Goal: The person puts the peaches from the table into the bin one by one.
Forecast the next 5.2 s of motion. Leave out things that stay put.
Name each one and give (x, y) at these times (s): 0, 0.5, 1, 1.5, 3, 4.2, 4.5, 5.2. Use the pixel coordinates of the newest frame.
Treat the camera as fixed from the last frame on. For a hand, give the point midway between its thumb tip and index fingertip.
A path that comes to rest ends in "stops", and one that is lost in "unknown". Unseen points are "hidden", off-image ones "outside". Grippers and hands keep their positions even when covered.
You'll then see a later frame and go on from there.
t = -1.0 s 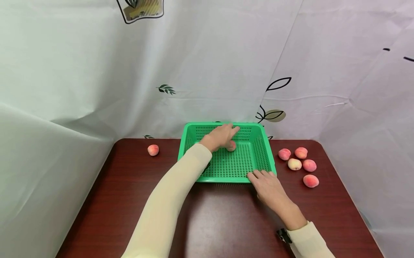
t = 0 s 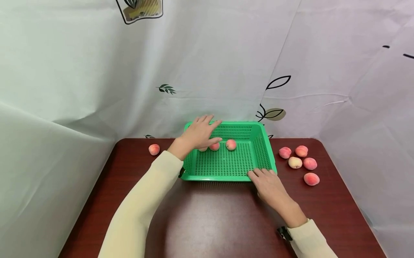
pink-red peach: (154, 149) (154, 149) (154, 149) (154, 149) hidden hidden hidden (177, 132)
left hand: (219, 130) (196, 134) (173, 138) (159, 147) (158, 149) (160, 148) (166, 144) (182, 136)

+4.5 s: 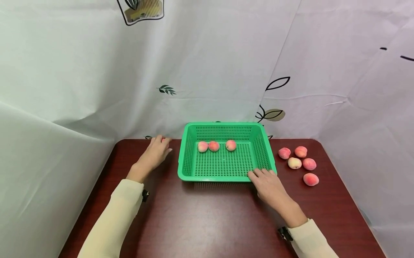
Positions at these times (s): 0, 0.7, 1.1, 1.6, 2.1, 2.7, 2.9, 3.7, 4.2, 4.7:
pink-red peach: hidden (177, 133) (189, 128) (202, 126) (219, 126) hidden hidden hidden hidden hidden
left hand: (167, 145) (182, 137) (193, 135) (205, 135) (221, 136) (228, 136) (232, 138) (244, 142) (246, 141) (247, 145)

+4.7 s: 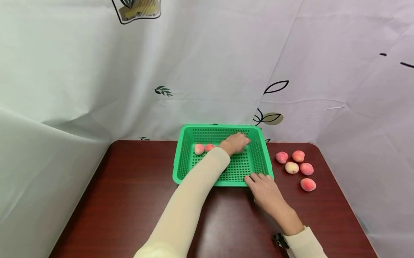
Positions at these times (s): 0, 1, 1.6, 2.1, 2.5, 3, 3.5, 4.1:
left hand: (244, 148) (240, 152) (243, 149) (244, 146) (245, 146) (240, 155) (226, 163) (209, 176)

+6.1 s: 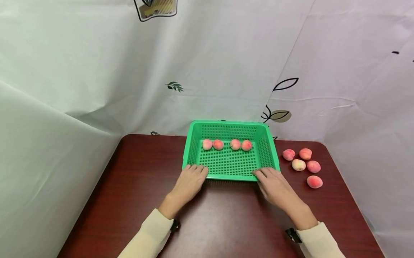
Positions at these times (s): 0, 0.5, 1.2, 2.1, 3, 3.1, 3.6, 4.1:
pink-red peach: (314, 182) (314, 182) hidden hidden hidden hidden (309, 176) (301, 166)
right hand: (255, 179) (270, 173) (297, 168) (304, 183) (306, 184) (307, 185) (306, 179) (296, 168)

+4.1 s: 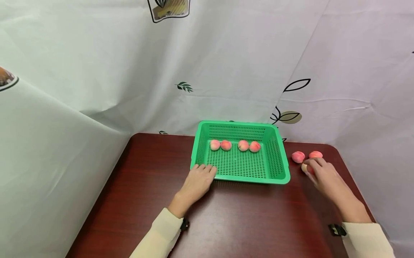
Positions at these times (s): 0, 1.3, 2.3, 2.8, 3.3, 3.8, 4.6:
pink-red peach: (311, 169) (263, 140) (236, 141) (220, 145) (214, 151) (212, 153) (210, 157)
right hand: (306, 171) (258, 143) (229, 145) (215, 151) (208, 156) (206, 159) (206, 162)

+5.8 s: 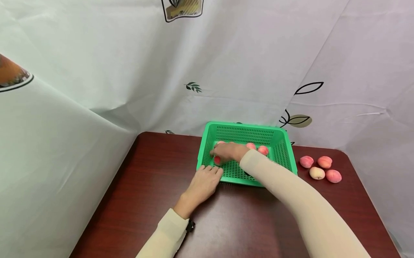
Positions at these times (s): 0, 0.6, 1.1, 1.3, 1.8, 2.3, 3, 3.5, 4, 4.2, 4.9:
right hand: (211, 162) (214, 156) (229, 150) (237, 150) (266, 153) (300, 154) (317, 171) (310, 177) stops

